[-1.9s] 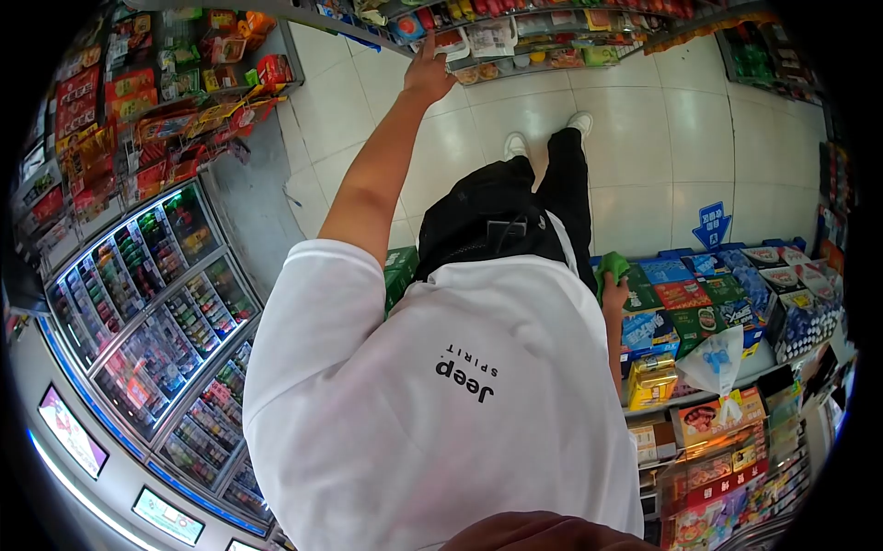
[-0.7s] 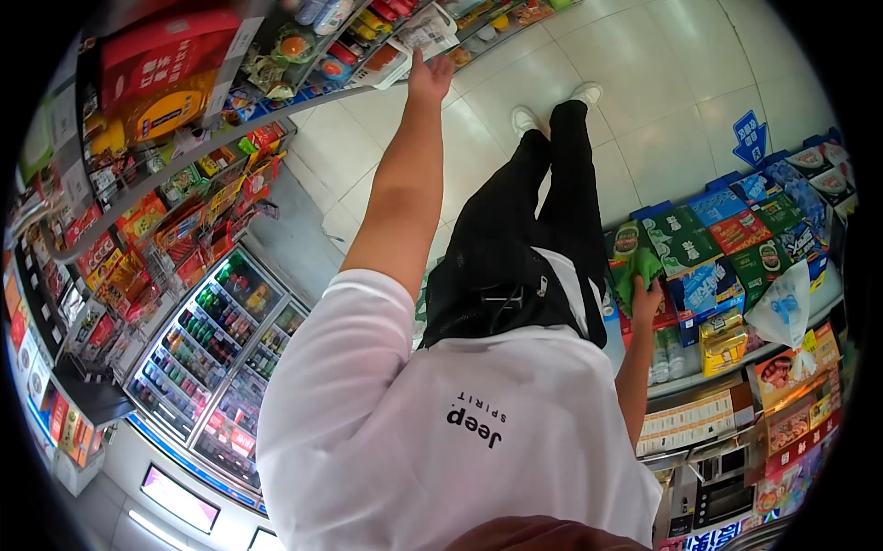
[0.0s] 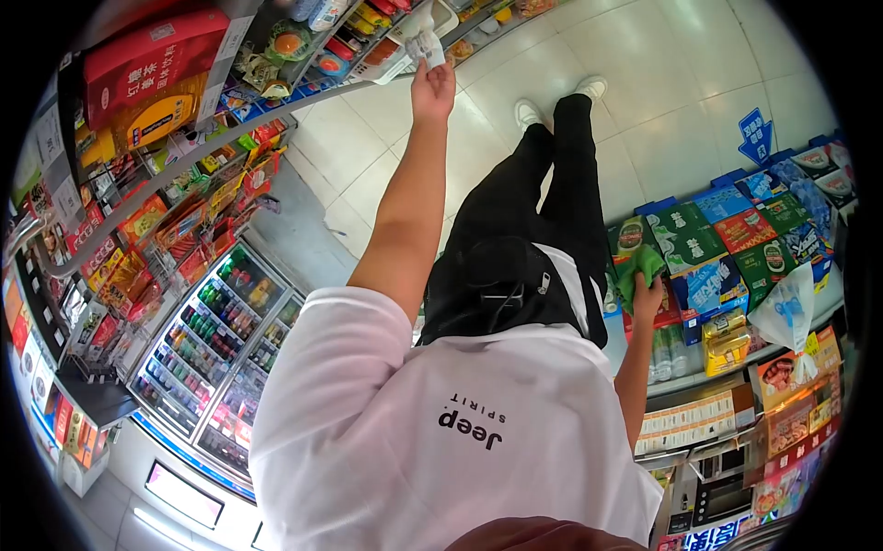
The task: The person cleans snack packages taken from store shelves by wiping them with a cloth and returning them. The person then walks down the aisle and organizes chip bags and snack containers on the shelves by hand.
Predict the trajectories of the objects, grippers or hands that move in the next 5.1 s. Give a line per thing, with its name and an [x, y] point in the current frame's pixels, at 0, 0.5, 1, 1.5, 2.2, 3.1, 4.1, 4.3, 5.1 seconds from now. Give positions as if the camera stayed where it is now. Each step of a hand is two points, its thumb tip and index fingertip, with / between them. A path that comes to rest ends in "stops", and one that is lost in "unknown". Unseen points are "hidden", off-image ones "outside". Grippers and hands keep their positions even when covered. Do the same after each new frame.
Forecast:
green cloth: [640, 269] [646, 254] [663, 176] [587, 346] [678, 473] [733, 361] [600, 295] [555, 233] [687, 252]
white and yellow sausage snack packet: [422, 40] [442, 92] [535, 76] [627, 390] [533, 460] [608, 373] [524, 312] [512, 163] [425, 29]
left hand: [418, 62]/[428, 59] [431, 117]/[428, 108] [503, 140]/[489, 77] [489, 363]/[468, 463] [486, 436]/[432, 480] [573, 424]/[594, 355] [446, 347]/[538, 246] [476, 188]/[504, 144] [414, 39]/[422, 36]
right hand: [639, 275]/[645, 268] [645, 259]/[651, 253] [651, 190]/[672, 165] [717, 351]/[703, 226] [598, 443]/[689, 453] [656, 377]/[704, 319] [582, 315]/[597, 292] [564, 266]/[572, 231] [677, 269]/[685, 259]

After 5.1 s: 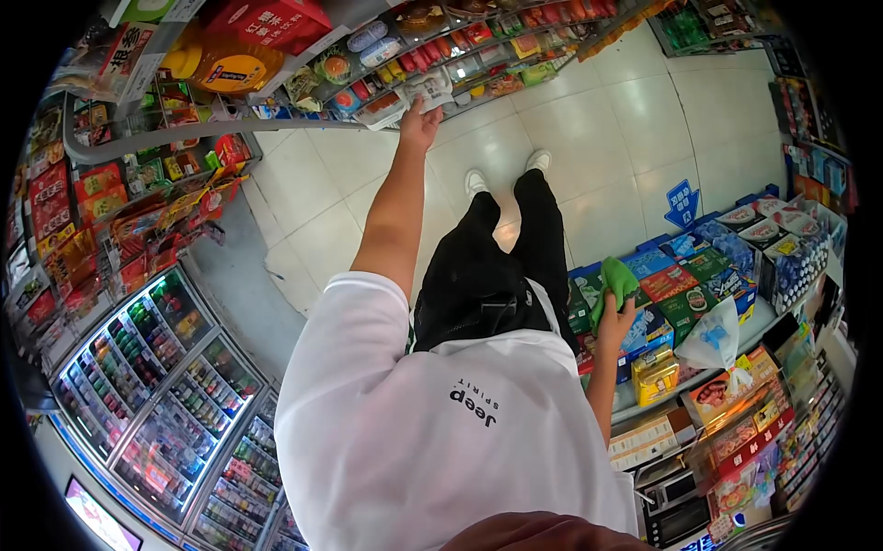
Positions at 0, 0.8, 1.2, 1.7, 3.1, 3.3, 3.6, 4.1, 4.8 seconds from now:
green cloth: [618, 280] [600, 274] [596, 274] [594, 270] [597, 266] [597, 261] [595, 248] [598, 274] [598, 262]
left hand: [417, 97]/[422, 97] [417, 99]/[426, 103] [428, 97]/[428, 92] [425, 93]/[432, 98] [421, 108]/[429, 113] [416, 130]/[422, 135] [395, 183]/[390, 177] [377, 220]/[376, 212] [373, 187]/[376, 185]
right hand: [611, 292]/[616, 286] [596, 286]/[601, 280] [594, 288]/[600, 279] [590, 284]/[599, 281] [594, 282]/[603, 278] [595, 276]/[603, 268] [592, 263]/[602, 254] [593, 282]/[604, 276] [596, 271]/[603, 264]

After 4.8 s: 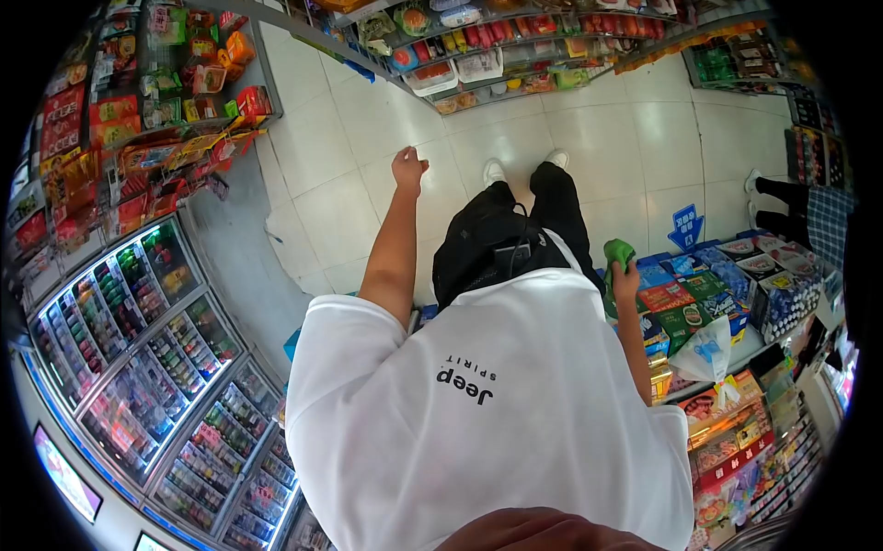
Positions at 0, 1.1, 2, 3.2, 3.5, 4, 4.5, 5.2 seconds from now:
green cloth: [617, 255] [615, 275] [590, 306] [586, 147] [539, 133] [484, 187] [498, 237] [614, 207]
left hand: [412, 147]/[414, 147] [459, 116]/[463, 125] [524, 20]/[514, 18] [361, 245]/[363, 248] [332, 214]/[335, 216] [303, 114]/[308, 116] [330, 133]/[333, 133] [487, 87]/[485, 71]
right hand: [614, 263]/[621, 258] [612, 282]/[616, 279] [588, 308]/[592, 308] [583, 151]/[588, 148] [532, 139]/[543, 137] [472, 194]/[489, 194] [485, 239]/[495, 244] [609, 209]/[617, 212]

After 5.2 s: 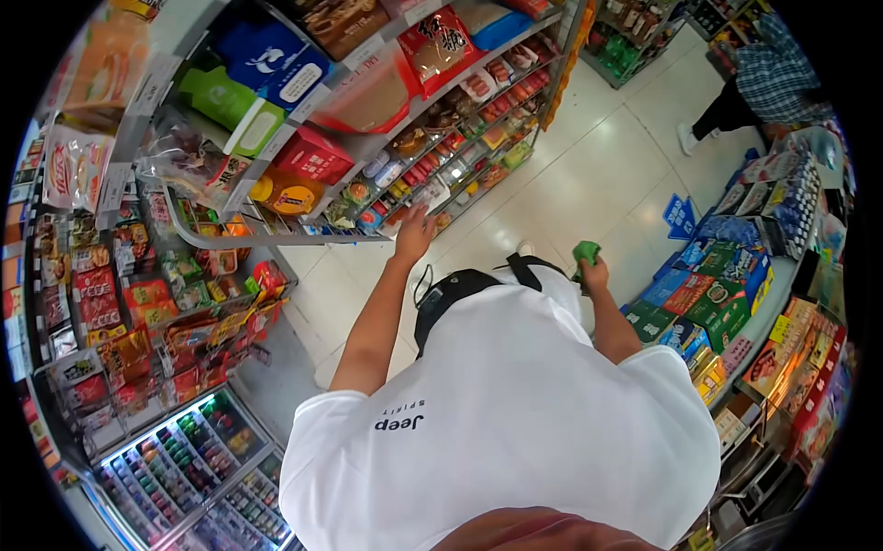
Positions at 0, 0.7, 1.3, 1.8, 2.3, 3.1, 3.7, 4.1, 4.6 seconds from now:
green cloth: [585, 255] [614, 321] [619, 284] [614, 302] [616, 286] [611, 305] [610, 309] stops
long red sausage snack packet: hidden hidden [436, 151] [440, 154] [440, 155] [445, 148] [458, 140] [449, 145] [445, 154]
left hand: [432, 220]/[426, 207] [431, 153]/[418, 145] [443, 158]/[426, 144] [449, 163]/[435, 145] [452, 164]/[427, 143] [457, 161]/[428, 141] [467, 144]/[447, 133] [459, 149]/[442, 141] [455, 161]/[436, 148]
right hand: [580, 260]/[590, 257] [614, 323]/[619, 326] [620, 289]/[623, 289] [613, 304]/[619, 307] [615, 290]/[619, 291] [609, 309]/[612, 309] stops

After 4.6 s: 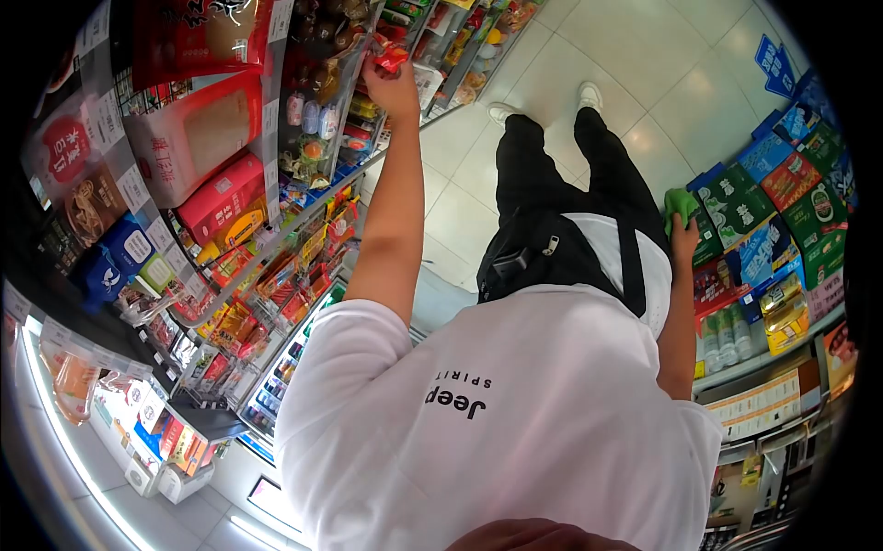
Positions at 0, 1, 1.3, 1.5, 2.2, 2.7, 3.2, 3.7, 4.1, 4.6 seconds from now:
green cloth: [679, 205] [706, 182] [662, 103] [565, 83] [558, 143] [414, 324] outside [345, 540] [418, 425] [433, 532]
long red sausage snack packet: [388, 56] [398, 103] [425, 132] [431, 115] [405, 174] [368, 216] [316, 443] [254, 423] [209, 374] [230, 370]
left hand: [403, 60]/[374, 55] [422, 134]/[415, 120] [453, 186]/[437, 154] [455, 186]/[430, 142] [414, 253]/[404, 159] [428, 326]/[373, 182] [403, 450]/[331, 446] [374, 448]/[302, 405] [248, 402]/[217, 328] [252, 382]/[289, 337]
right hand: [676, 213]/[683, 209] [702, 189]/[714, 188] [659, 111]/[662, 102] [569, 88]/[568, 79] [521, 178]/[538, 117] [455, 333]/[400, 344] [375, 527]/outside [385, 503]/outside [462, 419]/[403, 449] [423, 483]/[380, 542]

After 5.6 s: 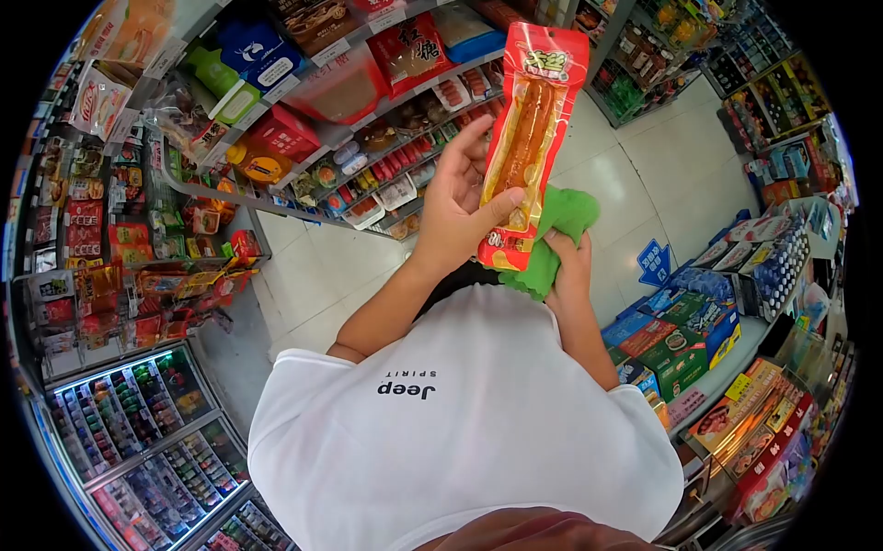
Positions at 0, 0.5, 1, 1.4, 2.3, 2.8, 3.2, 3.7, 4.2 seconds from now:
green cloth: [557, 231] [610, 198] [538, 207] [577, 238] [560, 278] [554, 282] [552, 290] [547, 293] [546, 298]
long red sausage snack packet: [528, 143] [530, 154] [516, 196] [424, 178] [406, 149] [405, 146] [406, 144] stops
left hand: [521, 196]/[491, 125] [522, 203]/[513, 150] [500, 211]/[504, 191] [424, 189]/[421, 181] [417, 140]/[409, 135] [416, 134]/[409, 131] [416, 133]/[408, 131] [419, 134]/[411, 130] [421, 134]/[415, 136]
right hand: [543, 229]/[544, 205] [603, 207]/[617, 186] [553, 217]/[559, 200] [577, 240]/[583, 236] [561, 282]/[569, 278] [554, 286]/[562, 282] [552, 294]/[559, 289] [548, 297]/[555, 292] [548, 302]/[556, 297]

